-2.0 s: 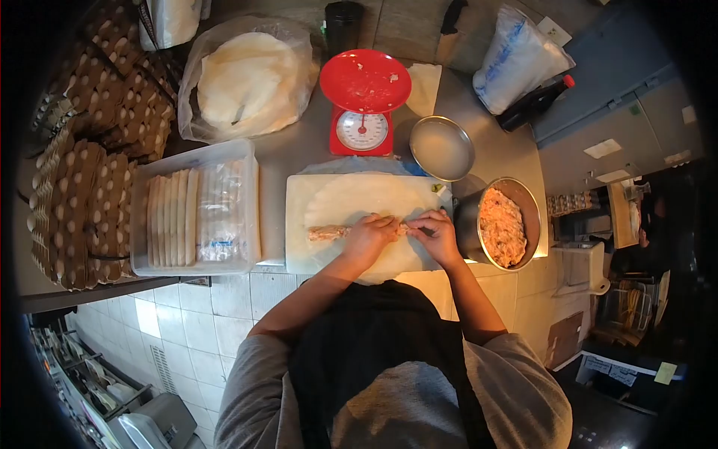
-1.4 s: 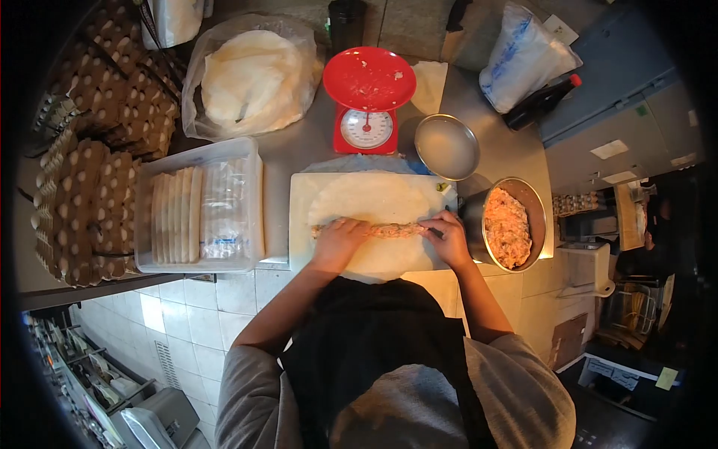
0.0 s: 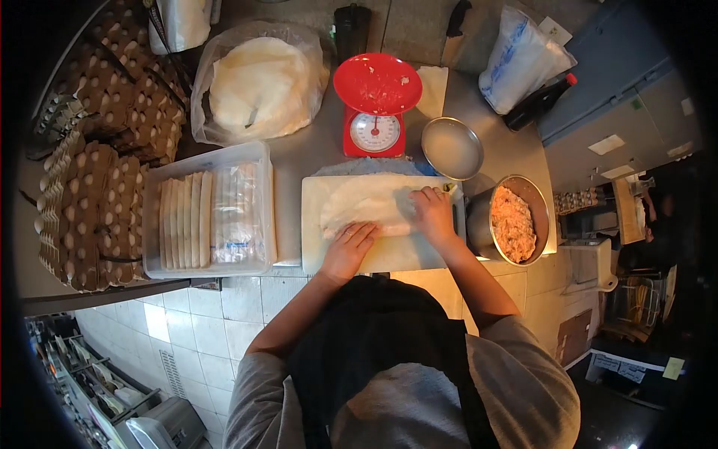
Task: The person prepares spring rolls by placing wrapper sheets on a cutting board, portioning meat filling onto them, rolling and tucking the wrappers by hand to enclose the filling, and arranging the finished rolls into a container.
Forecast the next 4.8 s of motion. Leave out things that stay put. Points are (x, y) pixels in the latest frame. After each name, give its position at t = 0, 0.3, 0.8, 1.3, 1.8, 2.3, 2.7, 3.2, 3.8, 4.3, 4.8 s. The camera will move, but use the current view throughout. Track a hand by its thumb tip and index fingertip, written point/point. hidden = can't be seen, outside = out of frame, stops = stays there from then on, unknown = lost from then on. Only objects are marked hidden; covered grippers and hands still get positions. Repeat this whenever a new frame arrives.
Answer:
spring roll wrapper: (381, 216) (381, 219) (380, 219) (374, 224) (369, 231) (379, 233) (377, 235) (380, 237) (384, 236) (381, 239) (375, 241)
left hand: (367, 248)/(377, 228) (371, 242)/(375, 221) (369, 244)/(371, 226) (357, 249)/(357, 235) (344, 250)/(344, 237) (382, 204)/(387, 198) (382, 200)/(386, 196) (382, 201)/(387, 196) (382, 201)/(386, 194) (375, 233)/(388, 205) (346, 253)/(343, 241)
right hand: (411, 208)/(410, 201) (395, 237)/(387, 226) (389, 238)/(382, 229) (377, 246)/(370, 234) (375, 251)/(370, 236) (409, 248)/(405, 233) (396, 251)/(392, 233) (365, 254)/(364, 236) (342, 254)/(341, 237) (407, 253)/(406, 238) (405, 255)/(406, 237)

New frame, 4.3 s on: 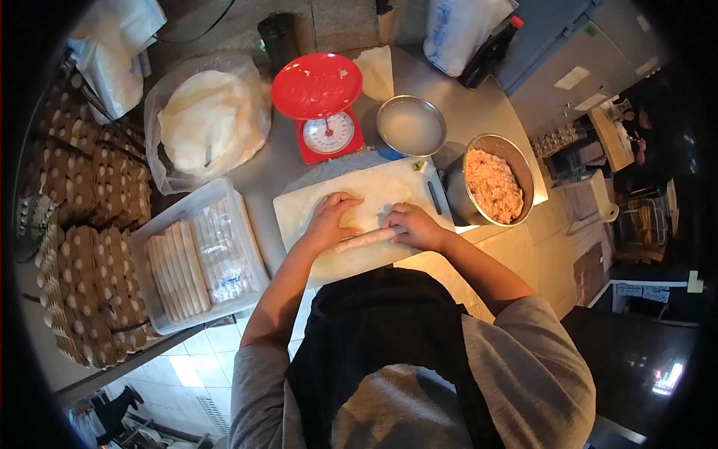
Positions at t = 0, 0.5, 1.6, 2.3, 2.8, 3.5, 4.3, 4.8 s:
spring roll wrapper: (367, 235) (357, 239) (351, 208) (349, 201) (356, 213) (350, 217) (351, 219) (360, 217)
left hand: (356, 233)/(361, 202) (333, 261)/(326, 249) (346, 237)/(337, 201) (337, 217)/(337, 199) (331, 238)/(327, 217) (331, 238)/(323, 220) (329, 238)/(322, 223) (341, 237)/(336, 221)
right hand: (394, 244)/(388, 229) (392, 246)/(388, 228) (372, 235)/(360, 198) (365, 207)/(355, 191) (395, 161)/(400, 138) (342, 230)/(341, 204) (366, 216)/(369, 196) (389, 212)/(394, 191)

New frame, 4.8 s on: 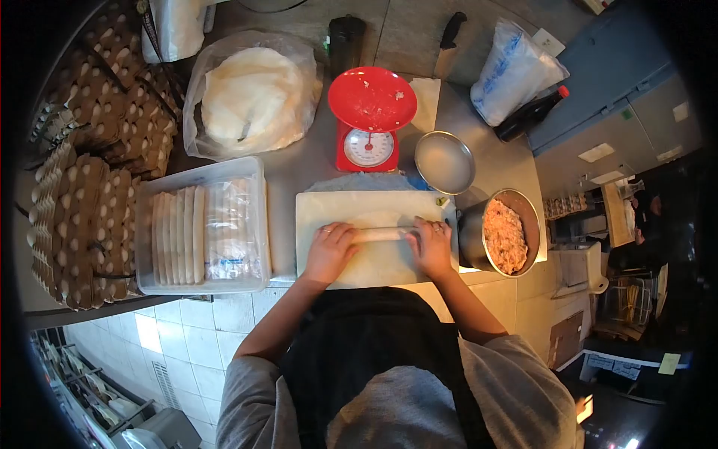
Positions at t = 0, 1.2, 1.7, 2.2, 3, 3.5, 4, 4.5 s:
spring roll wrapper: (378, 235) (370, 198) (368, 218) (404, 249) (393, 233) (405, 241) (412, 261) (402, 246)
left hand: (356, 249)/(355, 233) (354, 222)/(354, 215) (404, 221)/(383, 228) (421, 253)/(413, 244) (418, 242)/(403, 241) (436, 252)/(412, 252) (441, 280)/(407, 275) (443, 268)/(422, 255)
right hand: (406, 237)/(416, 219) (363, 207)/(361, 193) (392, 239)/(397, 219) (407, 283)/(408, 243) (439, 278)/(422, 240) (452, 268)/(418, 235) (454, 295)/(412, 263) (440, 261)/(423, 211)

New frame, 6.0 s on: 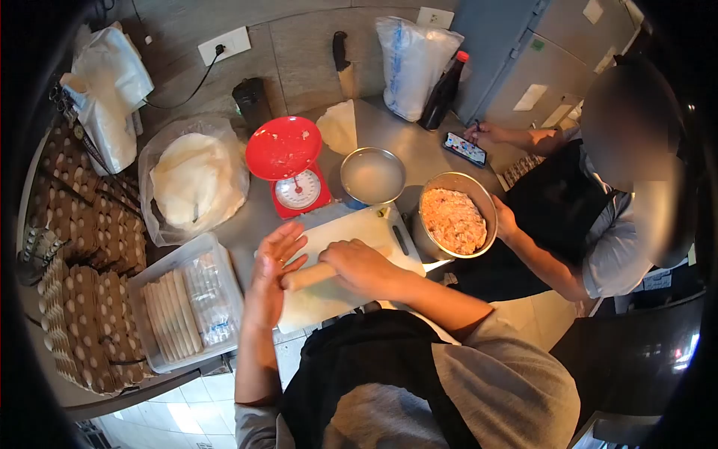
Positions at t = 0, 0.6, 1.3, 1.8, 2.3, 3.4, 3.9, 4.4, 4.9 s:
spring roll wrapper: (320, 272) (310, 250) (330, 276) (330, 279) (344, 288) (311, 258) (313, 267) (320, 255) (334, 262)
left hand: (260, 252)/(291, 225) (339, 254)/(317, 254) (352, 271)/(348, 269) (369, 283)/(346, 289) (382, 305)/(352, 303) (326, 241)/(317, 254) (331, 244)/(322, 256) (289, 223)/(282, 220) (300, 270)/(294, 262)
right hand: (332, 278)/(323, 263) (328, 310)/(318, 303) (334, 303)/(321, 274) (360, 291)/(338, 280) (381, 236)/(344, 276) (316, 307)/(311, 258) (310, 295)/(312, 264) (352, 277)/(341, 243) (376, 270)/(367, 259)

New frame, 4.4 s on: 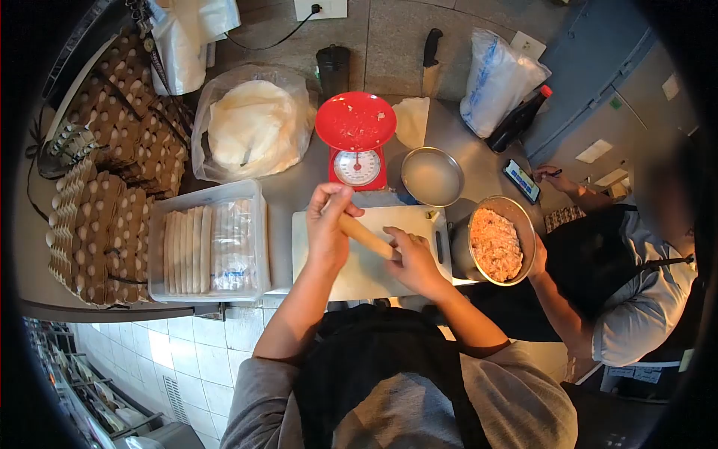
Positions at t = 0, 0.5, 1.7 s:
spring roll wrapper: (366, 236) (372, 248) (376, 256)
left hand: (350, 194)/(342, 189) (335, 245)/(332, 235) (332, 239)/(320, 225)
right hand: (387, 267)/(387, 231) (409, 268)/(404, 255) (414, 279)/(407, 263)

